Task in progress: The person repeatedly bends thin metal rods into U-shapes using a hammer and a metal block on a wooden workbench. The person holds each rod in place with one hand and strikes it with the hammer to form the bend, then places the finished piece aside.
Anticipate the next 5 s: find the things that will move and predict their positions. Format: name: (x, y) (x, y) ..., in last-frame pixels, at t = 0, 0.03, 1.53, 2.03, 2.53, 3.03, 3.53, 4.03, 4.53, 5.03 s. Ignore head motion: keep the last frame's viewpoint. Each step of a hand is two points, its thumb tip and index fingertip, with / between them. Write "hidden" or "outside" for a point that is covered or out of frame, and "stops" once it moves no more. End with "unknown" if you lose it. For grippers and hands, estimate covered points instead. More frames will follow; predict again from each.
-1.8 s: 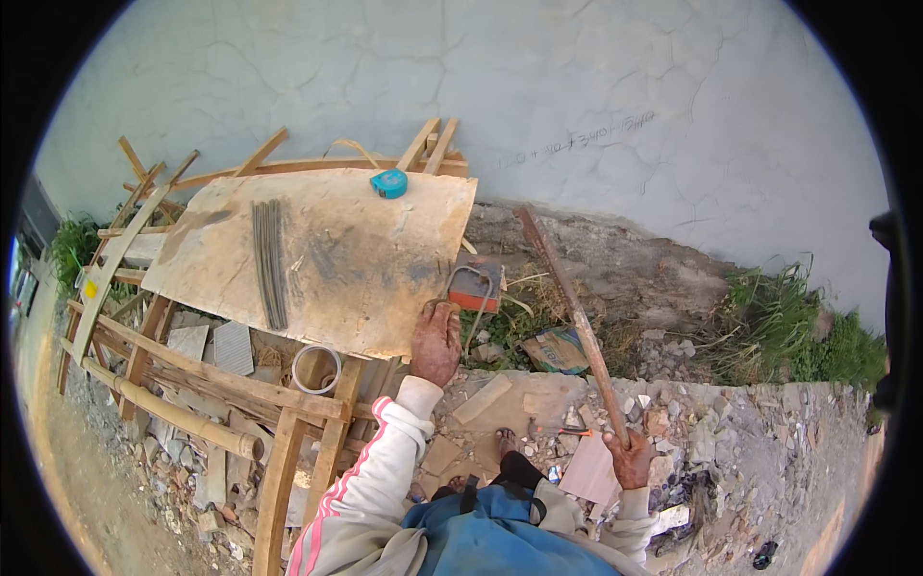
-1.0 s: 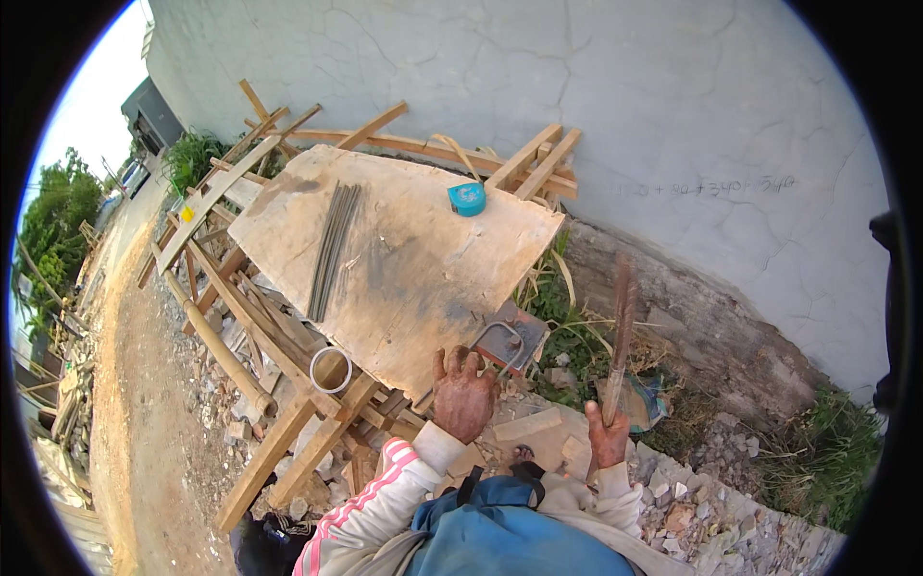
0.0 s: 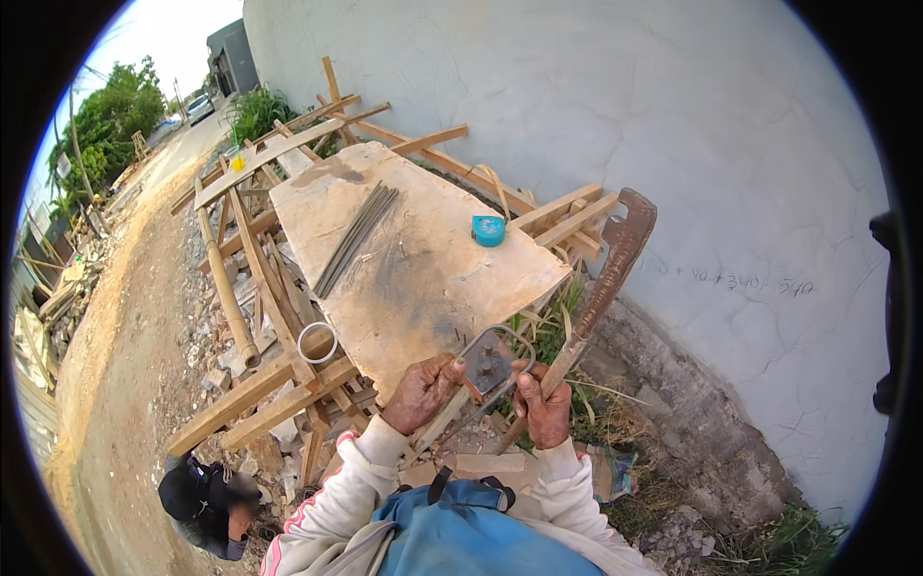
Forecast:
rusty notched rebar bending bar: (580, 338) (580, 335) (514, 379) (541, 437) (522, 460) (525, 459) (517, 459) (511, 456) (502, 457) (490, 457)
U-shaped thin metal rod: (512, 334) (510, 330) (492, 367) (497, 370) (503, 367) stops
left hand: (460, 361)/(455, 386) (459, 358)/(453, 378) (456, 377)/(461, 354) (474, 390)/(473, 383) (479, 392)/(478, 382) stops
right hand: (520, 376)/(512, 365) (522, 373)/(514, 363) (493, 386)/(478, 402) (516, 482)/(513, 493) (511, 518)/(508, 536) (515, 521)/(514, 540) (505, 520)/(509, 534) (495, 520)/(499, 536) (486, 517)/(493, 532) (473, 512)/(479, 531)

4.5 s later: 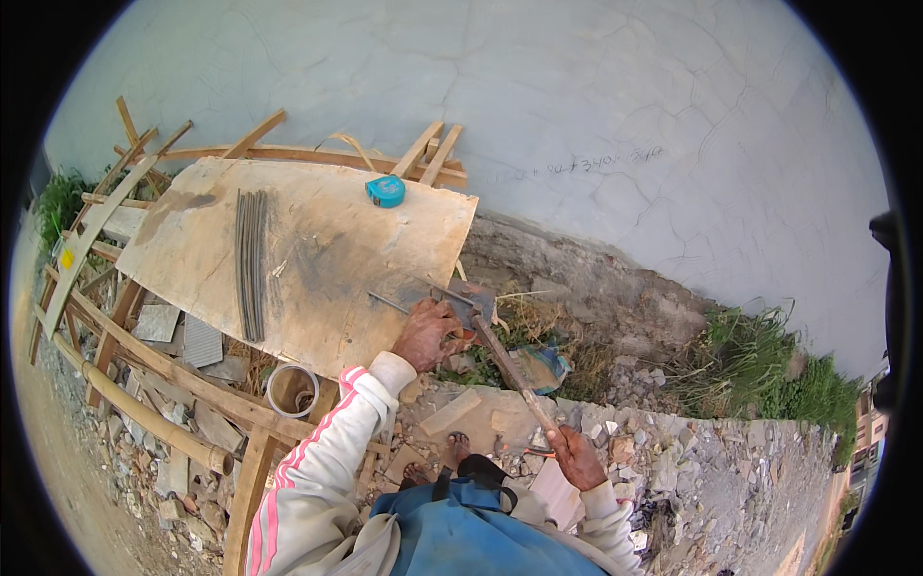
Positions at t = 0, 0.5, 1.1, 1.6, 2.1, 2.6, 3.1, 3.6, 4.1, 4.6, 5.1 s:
rusty notched rebar bending bar: (519, 383) (515, 387) (511, 390) (533, 351) (529, 356) (537, 335) (518, 311) (517, 302) (505, 303) (503, 305) (527, 315)
U-shaped thin metal rod: (473, 310) (475, 312) (475, 310) (474, 321) (471, 319) (476, 248) (484, 255) (453, 260) (436, 301) (435, 305) (447, 308)
left hand: (463, 348)/(457, 336) (459, 343)/(456, 333) (457, 340)/(454, 332) (412, 287)/(416, 274) (408, 283)/(412, 278) (407, 281)/(399, 281) (448, 329)/(445, 328) (475, 340)/(479, 337) (461, 341)/(474, 342) (458, 347)/(472, 348) (475, 346)/(490, 349)
right hand: (550, 433)/(557, 443) (542, 435)/(551, 450) (534, 442)/(542, 455) (523, 410)/(535, 414) (525, 398)/(528, 403) (522, 356)/(519, 361) (485, 337)/(470, 329) (497, 318)/(486, 325) (494, 321)/(493, 330) (492, 327)/(492, 333) (543, 333)/(547, 335)

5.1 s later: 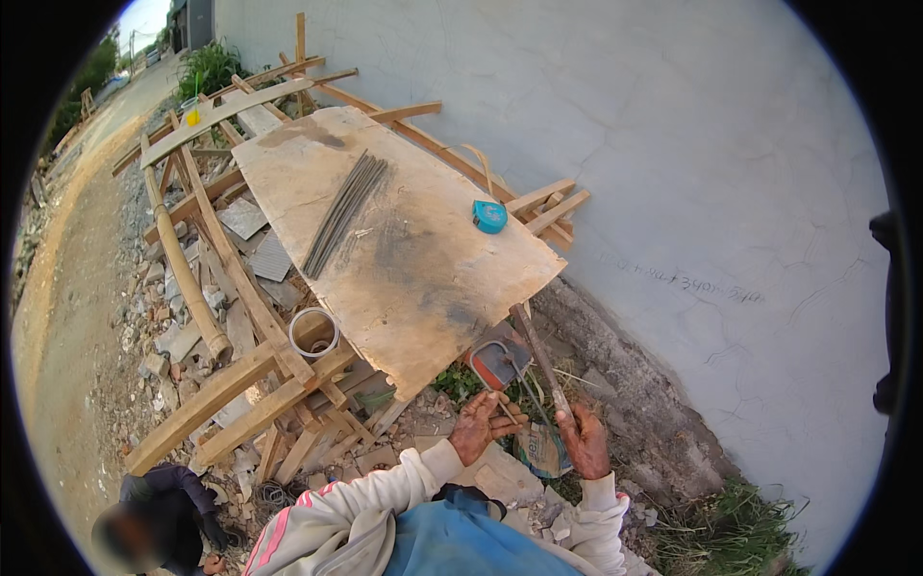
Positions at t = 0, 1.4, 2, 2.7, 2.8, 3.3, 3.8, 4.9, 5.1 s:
rusty notched rebar bending bar: (554, 389) (492, 424) (483, 428) (471, 427) (472, 426) (467, 432) (464, 432) (559, 394) (577, 378)
left hand: (492, 391)/(504, 401) (492, 397)/(508, 406) (484, 396)/(503, 407) (474, 393)/(491, 407) (474, 391)/(490, 405) (471, 384)/(486, 399) (472, 382)/(485, 398) (479, 379)/(482, 385) (485, 377)/(490, 384)
right hand: (558, 412)/(562, 418) (489, 451)/(484, 450) (483, 456)/(477, 440) (467, 452)/(462, 438) (470, 452)/(462, 438) (463, 448)/(456, 434) (457, 445)/(454, 435) (540, 402)/(529, 402) (556, 385)/(544, 386)

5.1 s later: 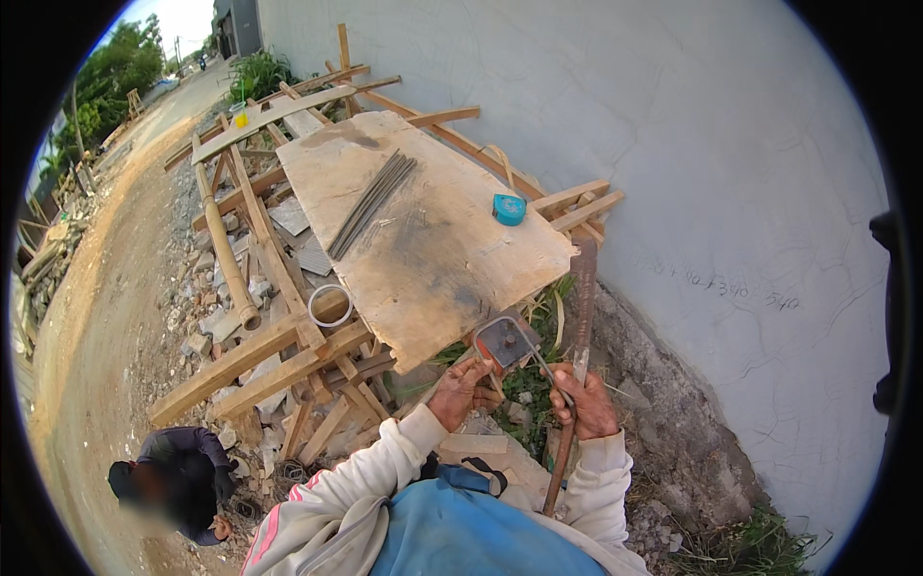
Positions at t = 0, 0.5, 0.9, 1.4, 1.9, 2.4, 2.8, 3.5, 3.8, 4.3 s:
rusty notched rebar bending bar: (580, 367) (547, 355) (534, 354) (545, 360) (522, 352) (545, 362) (633, 340) (571, 296) (557, 257) (523, 255)
U-shaped thin metal rod: (493, 321) (476, 321) (465, 316) (389, 277) (422, 295) (526, 362) (506, 318) (507, 301) (517, 325) (514, 331)
left hand: (488, 360)/(494, 369) (492, 355)/(501, 358) (455, 330)/(484, 328) (369, 296)/(420, 278) (390, 312)/(456, 298) (518, 390)/(528, 365) (497, 322)/(510, 322) (531, 336)/(532, 317) (495, 268)/(481, 248) (483, 302)/(479, 291)
right hand: (556, 372)/(546, 374) (522, 380)/(511, 373) (509, 386)/(501, 375) (515, 388)/(512, 389) (498, 381)/(493, 380) (543, 386)/(546, 380) (604, 364)/(612, 355) (539, 316)/(541, 312) (540, 280)/(540, 282) (517, 279)/(515, 274)

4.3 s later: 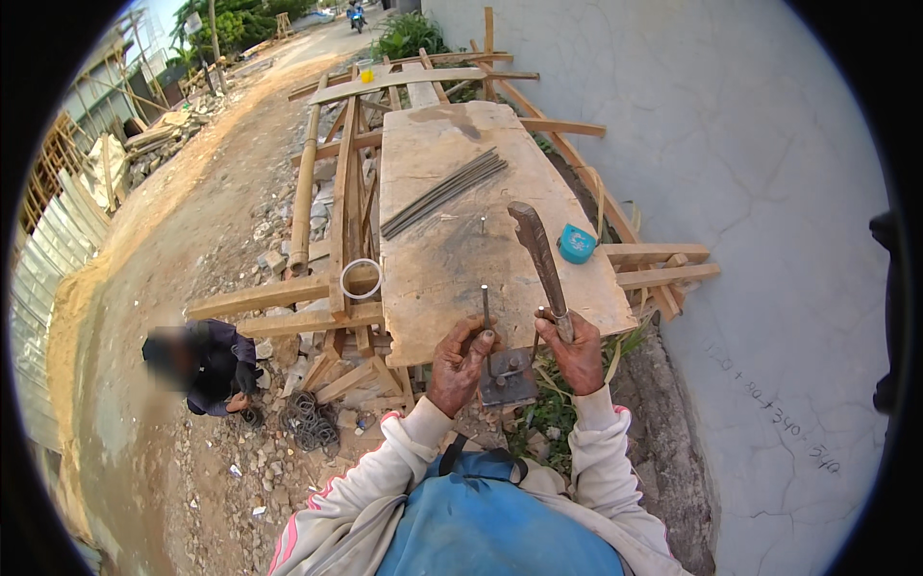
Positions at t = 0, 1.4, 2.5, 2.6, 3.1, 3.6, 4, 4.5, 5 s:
rusty notched rebar bending bar: (557, 300) (644, 126) (542, 161) (540, 159) (508, 156) (493, 164) (492, 169) (493, 156) (572, 110)
left hand: (488, 332)/(493, 320) (489, 332)/(492, 319) (488, 335)/(492, 314) (488, 333)/(492, 311) (495, 297)/(493, 306) (507, 307)/(492, 303) (510, 316)/(491, 312) (502, 313)/(493, 308) (489, 321)/(498, 323)
right hand: (537, 323)/(542, 317) (715, 5)/(658, 14) (540, 65)/(523, 104) (538, 75)/(522, 114) (493, 81)/(487, 116) (473, 86)/(468, 119) (468, 87)/(465, 120) (475, 87)/(470, 121) outside

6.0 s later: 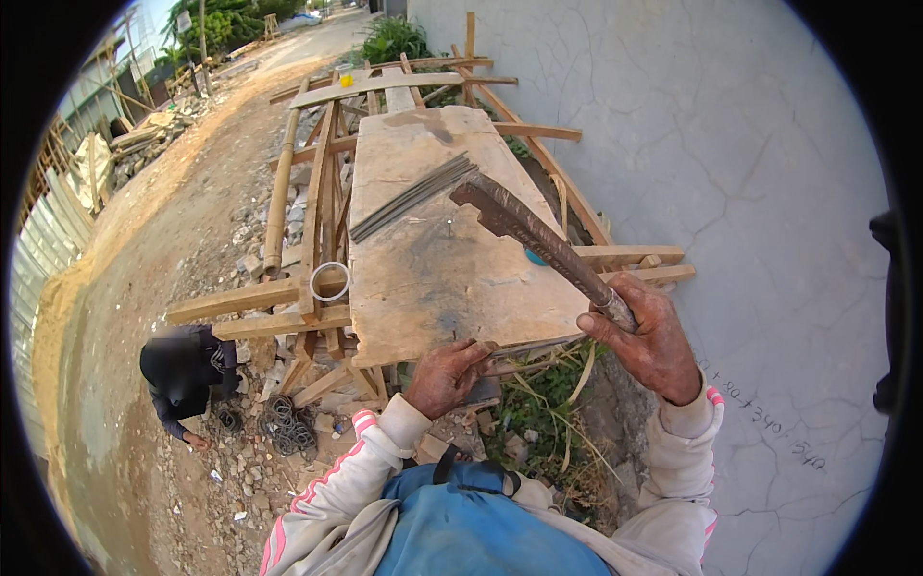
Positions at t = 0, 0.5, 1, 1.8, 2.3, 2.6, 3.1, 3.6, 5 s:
rusty notched rebar bending bar: (584, 276) (570, 360) (540, 437) (509, 461) (505, 463) (504, 462) (502, 453) (517, 455) (547, 446)
U-shaped thin metal rod: (490, 360) (482, 342) (467, 326) (475, 349) (482, 350) (481, 350) (474, 345) stops
left hand: (488, 366)/(494, 348) (488, 337)/(500, 322) (455, 329)/(460, 327) (463, 350)/(465, 345) (466, 350)/(468, 346) (468, 348)/(471, 346) (464, 345)/(466, 341) stops
right hand: (582, 320)/(598, 303) (559, 372)/(577, 357) (515, 429)/(515, 446) (493, 447)/(493, 462) (493, 445)/(491, 459) (493, 443)/(490, 458) (483, 437)/(483, 448) (512, 466)/(511, 481) (542, 451)/(560, 448)

